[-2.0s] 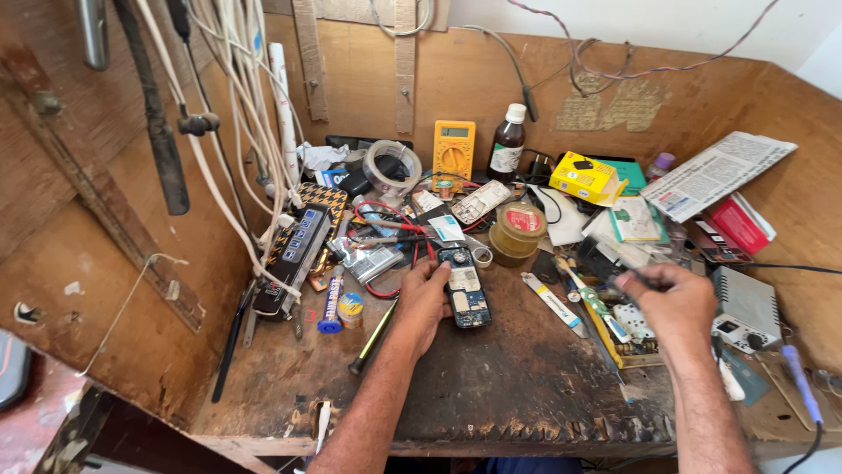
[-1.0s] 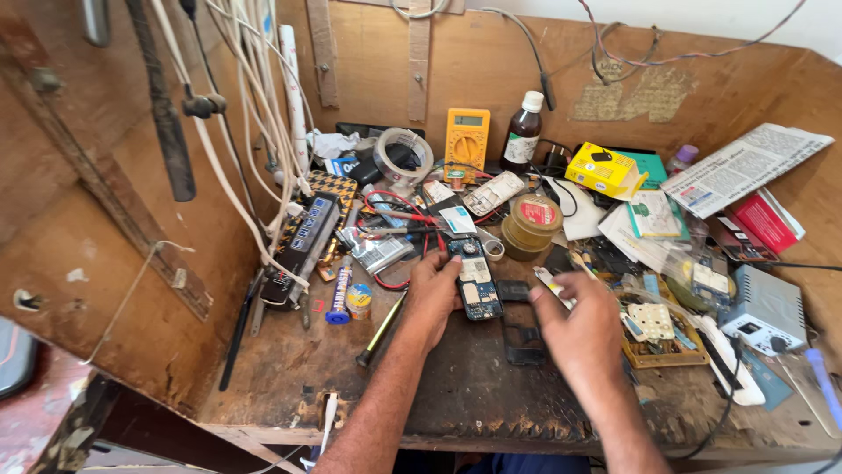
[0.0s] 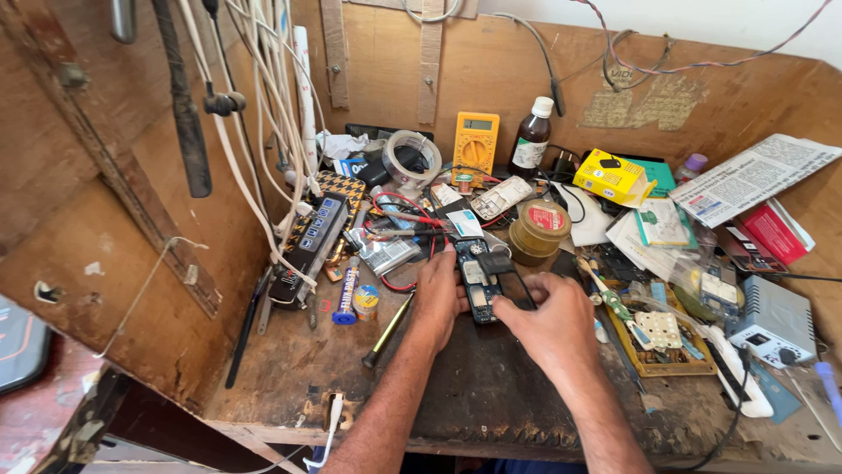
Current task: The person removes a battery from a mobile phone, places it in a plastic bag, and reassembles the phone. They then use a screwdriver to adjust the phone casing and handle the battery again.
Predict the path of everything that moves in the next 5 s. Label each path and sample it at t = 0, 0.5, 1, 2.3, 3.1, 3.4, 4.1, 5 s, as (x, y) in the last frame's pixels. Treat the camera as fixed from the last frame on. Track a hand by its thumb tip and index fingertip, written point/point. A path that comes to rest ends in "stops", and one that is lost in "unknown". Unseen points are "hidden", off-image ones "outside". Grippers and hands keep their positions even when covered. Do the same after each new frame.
black phone back housing frame: (508, 283) (483, 268) (481, 269) (482, 280) (482, 281) (486, 283) (486, 289) (475, 281)
left hand: (447, 248)/(468, 252) (447, 245)/(469, 254) (447, 246)/(471, 257) (460, 255)/(468, 255) (473, 265)/(460, 236) (480, 269)/(472, 233) (474, 255)/(471, 247) (455, 254)/(451, 247)
right hand: (497, 304)/(530, 286) (476, 280)/(506, 264) (470, 286)/(503, 268) (470, 317)/(505, 288) (503, 271)/(507, 262) (500, 245)/(494, 252) (491, 249)/(491, 254) (489, 264)/(486, 263)

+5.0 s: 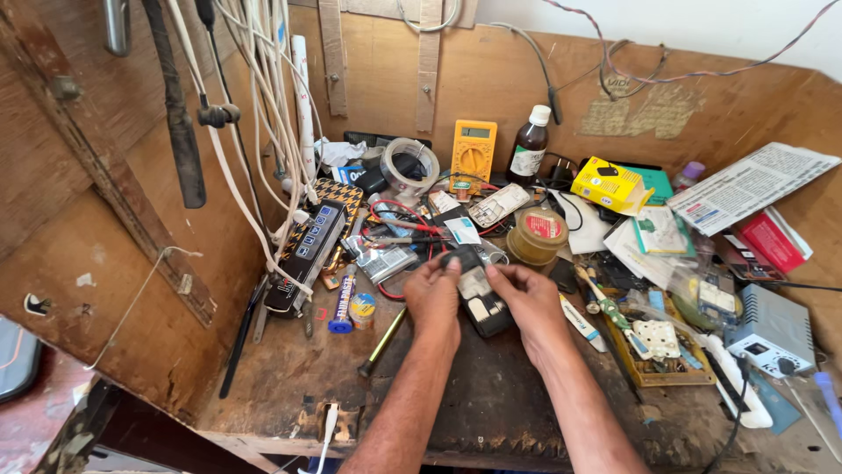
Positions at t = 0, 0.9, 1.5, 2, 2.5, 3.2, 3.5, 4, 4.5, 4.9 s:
black keypad mobile phone: (476, 290) (479, 280) (489, 281) (502, 277) (517, 292) (514, 292) (512, 287) (511, 274) (513, 267) (504, 266)
black phone back housing frame: (476, 290) (479, 280) (489, 281) (502, 277) (517, 292) (514, 292) (512, 287) (511, 274) (513, 267) (504, 266)
left hand: (456, 262)/(452, 255) (447, 260)/(443, 250) (478, 267)/(470, 251) (498, 276)/(490, 250) (487, 284)/(480, 258) (492, 287)/(493, 269) (484, 288)/(484, 272) (486, 288)/(484, 273) (486, 283)/(482, 276) (486, 286)/(482, 285)
right hand: (490, 273)/(488, 272) (501, 297)/(507, 284) (510, 277)/(511, 277) (528, 268)/(524, 265) (549, 273)/(558, 265) (552, 274)/(556, 267) (551, 268)/(552, 262) (526, 277)/(523, 263) (503, 288)/(517, 259) (494, 289)/(515, 248)

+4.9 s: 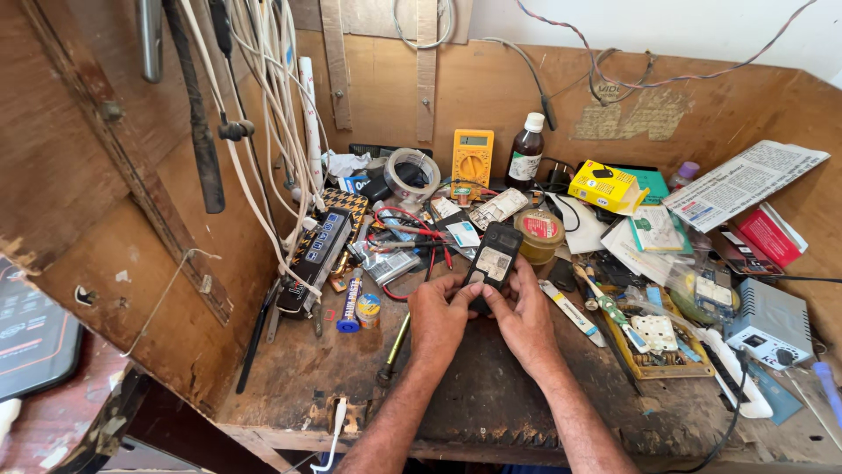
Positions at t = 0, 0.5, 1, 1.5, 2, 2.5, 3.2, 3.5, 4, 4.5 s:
black keypad mobile phone: (493, 265) (483, 262) (482, 260) (479, 261) (478, 262) (477, 260) stops
black phone back housing frame: (493, 265) (484, 262) (483, 260) (480, 261) (478, 262) (477, 259) stops
black phone battery: (393, 266) (393, 266) (399, 245) (406, 221) (414, 194) (465, 271) (468, 275) (450, 283) (478, 278) (496, 281)
small clear plastic bag: (388, 263) (388, 263) (397, 244) (406, 223) (417, 199) (477, 273) (482, 274) (493, 277) (486, 316) (483, 334)
left hand: (477, 284)/(475, 284) (458, 274)/(456, 282) (408, 288)/(397, 266) (398, 266)/(404, 264) (400, 213)/(401, 196) (445, 254)/(455, 260) (434, 254)/(467, 269) (442, 281)/(437, 279) (466, 261)/(466, 256) (489, 304)/(485, 280)
right hand: (485, 287)/(504, 248) (478, 296)/(504, 247) (475, 283)/(498, 255) (475, 287)/(497, 257) (477, 286)/(495, 260) (515, 267)/(490, 270) (508, 245)/(498, 249) (521, 264)/(519, 261) (518, 264)/(525, 240) (505, 268)/(507, 261)

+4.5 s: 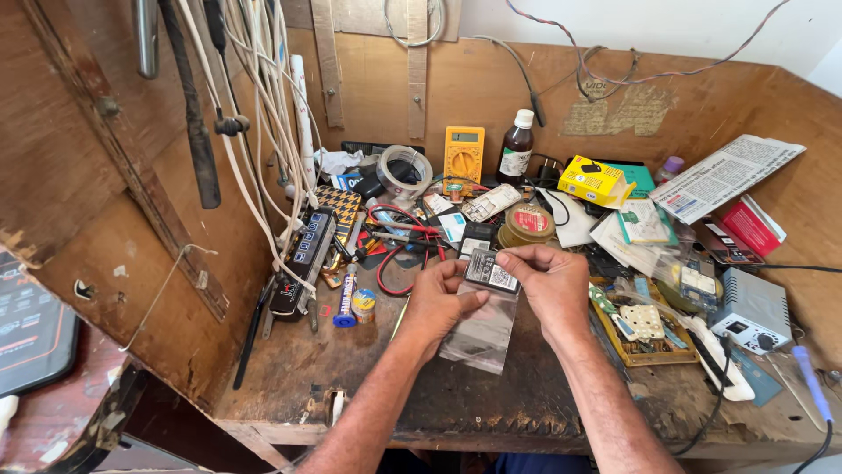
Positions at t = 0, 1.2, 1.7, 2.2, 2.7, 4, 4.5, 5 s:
black keypad mobile phone: (476, 242) (476, 242) (476, 242) (476, 242) (476, 242) (486, 241) (457, 238) (450, 251)
black phone back housing frame: (476, 240) (476, 240) (476, 240) (476, 240) (476, 240) (487, 237) (458, 237) (450, 250)
black phone battery: (493, 271) (514, 257) (520, 251) (491, 265) (472, 282) (530, 270) (509, 276) (510, 282)
small clear plastic bag: (482, 323) (504, 268) (510, 264) (498, 251) (569, 271) (585, 272) stops
left hand: (487, 294)/(483, 271) (483, 294)/(486, 273) (483, 290)/(482, 268) (455, 258)/(478, 266) (463, 269)/(467, 267) (493, 266)/(467, 240) (473, 244)/(459, 240) (429, 248)/(443, 226)
right hand: (502, 259)/(504, 252) (530, 229)/(538, 230) (542, 212)/(547, 216) (521, 207)/(532, 207) (621, 234)/(623, 240) (542, 275)/(534, 276) (516, 283)/(522, 271) (518, 280)/(521, 274)

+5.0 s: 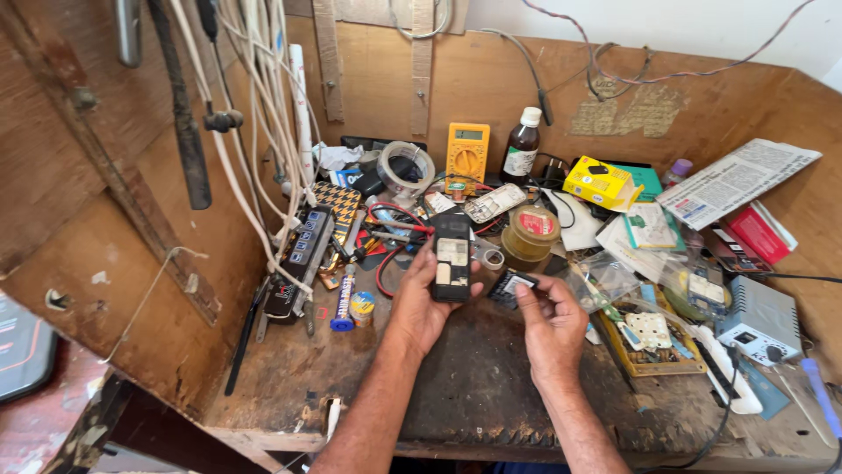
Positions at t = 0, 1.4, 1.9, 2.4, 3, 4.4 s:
black phone battery: (513, 290) (479, 253) (460, 264) (455, 269) (449, 270) (458, 269)
left hand: (428, 252)/(443, 229) (432, 255)/(443, 229) (434, 257)/(446, 232) (432, 257)/(443, 232) (433, 257)/(442, 231) (451, 230)/(465, 244)
right hand: (521, 287)/(524, 280) (475, 262)/(480, 247) (470, 261)/(466, 237) (456, 268)/(463, 238) (453, 274)/(457, 240) (481, 239)/(466, 256)

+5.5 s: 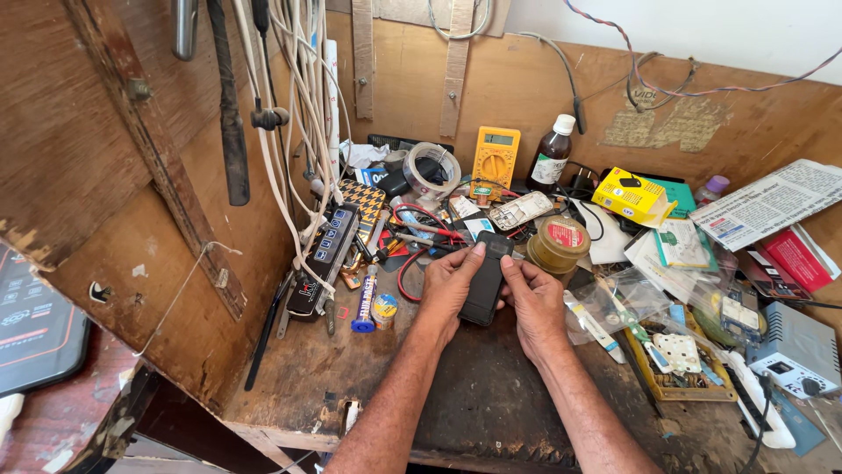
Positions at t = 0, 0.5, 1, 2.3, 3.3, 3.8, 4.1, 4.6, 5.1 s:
black keypad mobile phone: (484, 278) (485, 280) (481, 278) (483, 279) (464, 254) (475, 255) stops
left hand: (480, 244)/(493, 254) (483, 246)/(495, 255) (474, 242)/(488, 252) (477, 249)/(487, 251) (457, 233)/(470, 240) (483, 270)/(460, 226) (488, 274)/(458, 227) stops
right hand: (507, 261)/(495, 264) (507, 262)/(495, 266) (496, 253)/(488, 269) (495, 259)/(486, 268) (536, 253)/(503, 258) (529, 253)/(500, 256) (529, 253)/(501, 257) stops

